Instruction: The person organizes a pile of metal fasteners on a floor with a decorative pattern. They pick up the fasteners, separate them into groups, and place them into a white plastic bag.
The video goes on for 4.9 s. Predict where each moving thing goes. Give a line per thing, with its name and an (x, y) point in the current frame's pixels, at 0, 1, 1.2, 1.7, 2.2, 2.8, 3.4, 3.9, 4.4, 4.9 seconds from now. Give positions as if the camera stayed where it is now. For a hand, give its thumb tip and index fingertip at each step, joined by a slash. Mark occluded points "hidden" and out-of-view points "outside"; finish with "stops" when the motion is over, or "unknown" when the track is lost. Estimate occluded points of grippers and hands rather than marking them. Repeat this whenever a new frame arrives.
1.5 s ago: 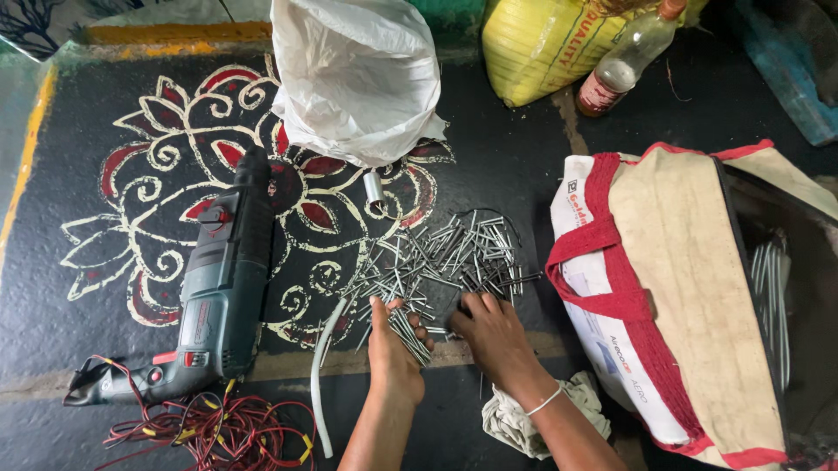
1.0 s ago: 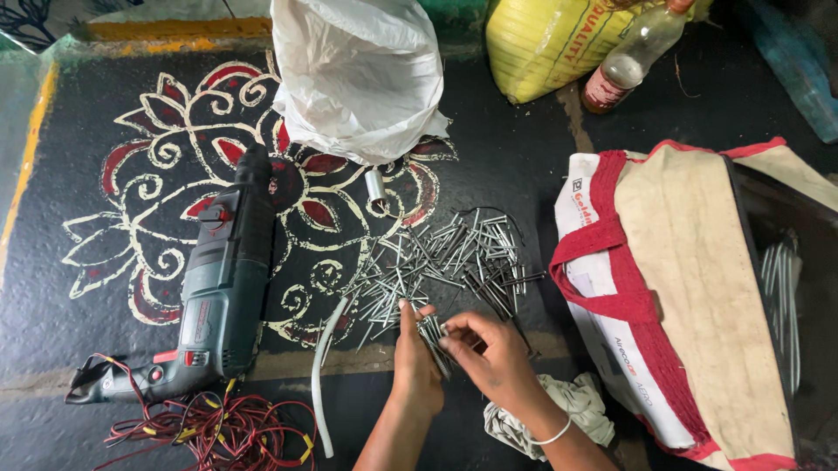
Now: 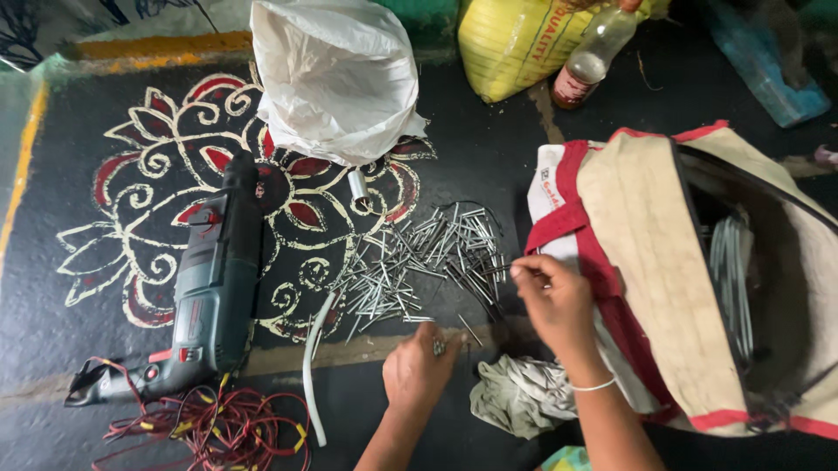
bundle of long silver screws: (439, 347) hidden hidden (439, 354) (352, 377) (363, 340) (365, 347) (388, 339) (389, 352) (344, 340)
left hand: (462, 339)/(434, 341) (433, 351)/(418, 339) (439, 355)/(426, 323) (451, 354)/(430, 341) (332, 311)/(344, 321) (325, 307)/(352, 306) (322, 303)/(360, 318) (349, 303)/(383, 305) (370, 300)/(395, 327) (303, 294)/(338, 310)
right hand: (513, 271)/(513, 267) (399, 334)/(387, 324) (388, 346)/(378, 337) (446, 336)/(443, 331) (410, 359)/(384, 330) (402, 325)/(402, 311) (428, 310)/(425, 296) (437, 307)/(429, 307) (432, 302)/(431, 289) (423, 275)/(426, 239)

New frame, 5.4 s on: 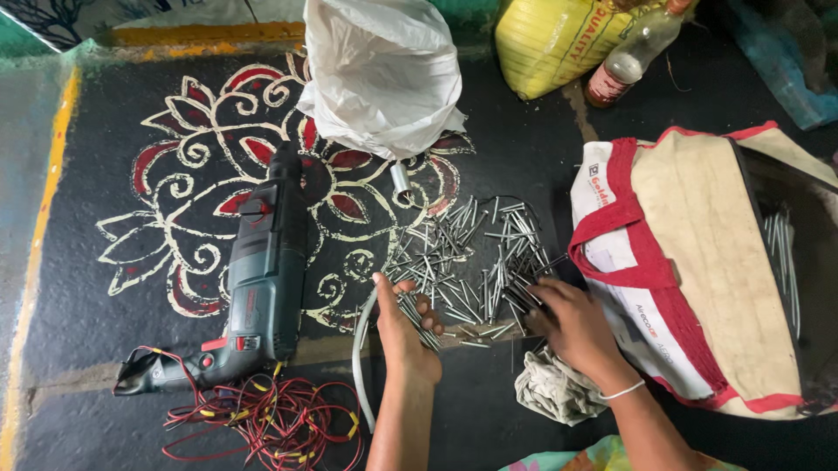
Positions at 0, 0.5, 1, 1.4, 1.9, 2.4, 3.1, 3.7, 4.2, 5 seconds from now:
bundle of long silver screws: (418, 322) (431, 319) (431, 320) (431, 320) (438, 320) (451, 329) (433, 331) (434, 327) (430, 322) (486, 345)
left hand: (374, 279)/(410, 288) (396, 280)/(422, 286) (398, 280)/(422, 284) (398, 282)/(421, 285) (405, 284)/(424, 287) (427, 291)/(451, 302) (395, 279)/(423, 301) (396, 284)/(424, 294) (393, 283)/(418, 287) (460, 300)/(482, 314)
right hand: (533, 314)/(530, 289) (503, 297)/(495, 283) (499, 307)/(489, 296) (489, 324)/(475, 308) (527, 268)/(521, 243) (471, 326)/(464, 306) (547, 293)/(544, 297) (543, 299)/(544, 298) (543, 306)/(550, 303) (501, 327)/(496, 319)

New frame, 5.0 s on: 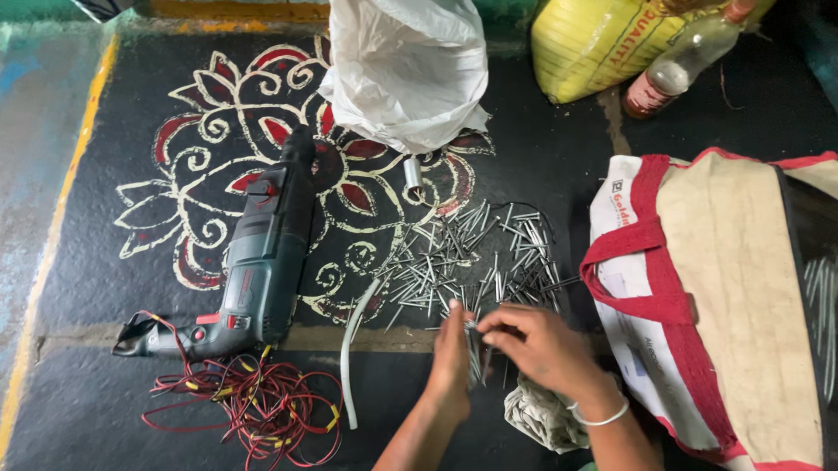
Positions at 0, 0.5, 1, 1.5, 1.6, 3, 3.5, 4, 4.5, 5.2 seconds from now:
bundle of long silver screws: (474, 353) (366, 317) (303, 318) (313, 312) (318, 315) (396, 314) (386, 310) (384, 324) stops
curved white tube: (344, 352) (363, 339) (380, 327) (405, 362) stops
left hand: (451, 304)/(474, 320) (322, 271)/(357, 282) (238, 286)/(278, 282) (252, 283)/(292, 280) (257, 282)/(297, 279) (371, 278)/(380, 276) (393, 287)/(372, 269) (343, 274)/(375, 286) (341, 283)/(369, 281) (354, 281)/(376, 279)
right hand: (488, 338)/(485, 329) (428, 324)/(427, 290) (418, 313)/(409, 284) (464, 346)/(460, 324) (430, 365)/(415, 336) (500, 302)/(513, 266) (429, 358)/(419, 324) (436, 357)/(432, 339) (544, 344)/(555, 349) (448, 346)/(441, 307)

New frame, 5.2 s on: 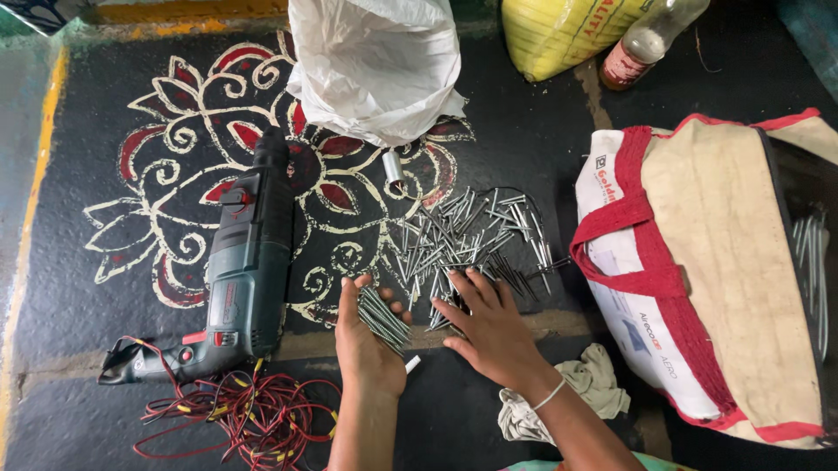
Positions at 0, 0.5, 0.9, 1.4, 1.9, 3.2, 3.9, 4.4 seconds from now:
bundle of long silver screws: (382, 318) (383, 317) (398, 317) (417, 321) (431, 332) (382, 325) (254, 326) (270, 325)
left hand: (345, 283)/(367, 278) (345, 282)/(368, 276) (364, 282)/(384, 278) (384, 286)/(402, 284) (401, 286)/(430, 296) (335, 279)/(373, 288) (163, 327)/(213, 292) (171, 337)/(232, 292)
right hand: (447, 339)/(437, 300) (494, 293)/(498, 287) (490, 294)/(475, 278) (496, 290)/(480, 282) (501, 318)/(495, 304) (488, 301)/(472, 285) (444, 318)/(436, 299) (323, 328)/(305, 292)

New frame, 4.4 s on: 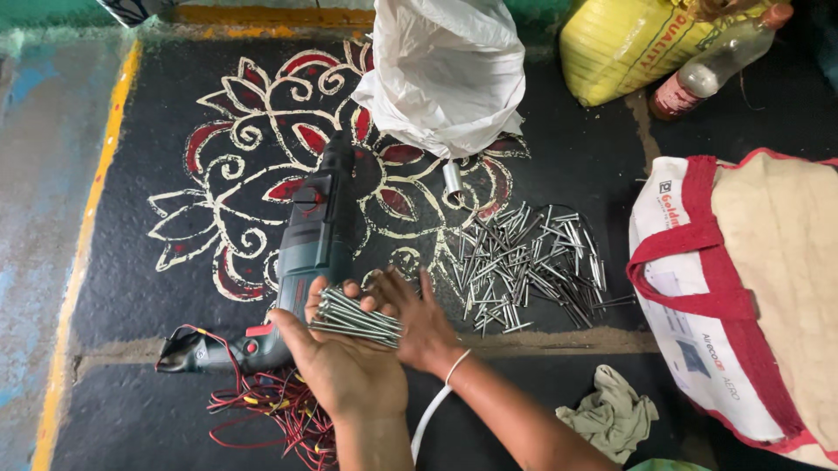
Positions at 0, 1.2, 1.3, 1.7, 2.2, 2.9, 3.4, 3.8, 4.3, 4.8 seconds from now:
bundle of long silver screws: (357, 318) (396, 312) (401, 313) (403, 306) (411, 300) (412, 295) (469, 275) (462, 167) (450, 112) (450, 112)
white plastic bag: (445, 76) (445, 76) (445, 76) (445, 76) (444, 60) (454, 106) (463, 130) stops
pile of mixed screws: (524, 264) (536, 276) (538, 279) (536, 282) (515, 270) (515, 270) (515, 270) (515, 270) (515, 270) (524, 281)
left hand: (270, 320)/(323, 283) (322, 298)/(369, 273) (328, 297)/(375, 275) (335, 291)/(377, 274) (345, 286)/(385, 268) (355, 281)/(388, 266) (495, 280)/(454, 249) (403, 266)/(402, 248) (386, 267)/(387, 252) (401, 271)/(403, 257)
right hand: (382, 329)/(366, 292) (538, 229)/(553, 203) (518, 256)/(533, 226) (498, 323)/(499, 286) (450, 188)/(452, 152) (467, 228)/(470, 213) (479, 241)/(443, 253) (493, 138)/(467, 136) (485, 140)/(478, 140) (546, 277)/(547, 254)

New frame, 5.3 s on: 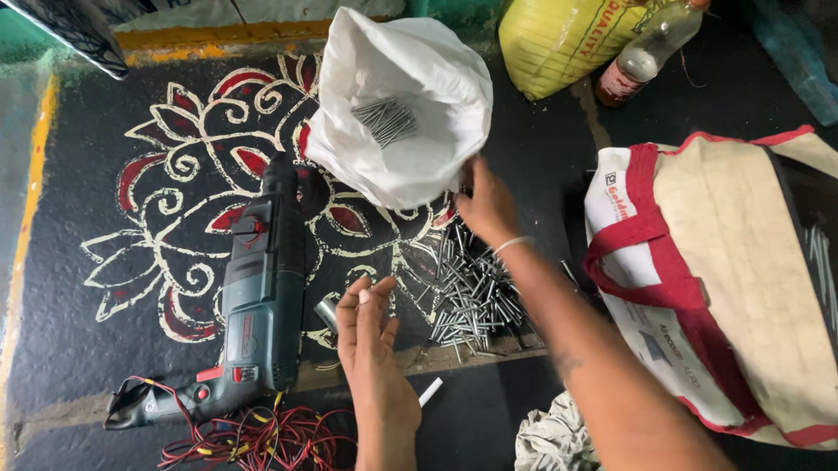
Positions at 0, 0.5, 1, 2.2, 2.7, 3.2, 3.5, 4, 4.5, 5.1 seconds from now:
pile of mixed screws: (474, 290) (487, 310) (573, 295) stops
small bunch of dark screws: hidden hidden hidden (490, 317) (489, 323) (481, 329) (436, 335) (439, 331) (468, 336) (458, 354)
left hand: (363, 295)/(368, 279) (370, 298)/(376, 281) (452, 315)/(450, 293) (492, 332)/(486, 299) (484, 332)/(475, 306) (458, 309)/(468, 298) (409, 305)/(434, 324) (419, 306)/(447, 325) (436, 310)/(463, 308) (437, 318)/(459, 310)
right hand: (456, 195)/(464, 169) (472, 297)/(477, 280) (562, 310)/(558, 302) (502, 313)/(498, 312) (496, 322)/(490, 314) (483, 343)/(482, 328) (518, 308)/(516, 307) (516, 309)/(528, 309) (513, 307)/(514, 305) (483, 351)/(485, 340)

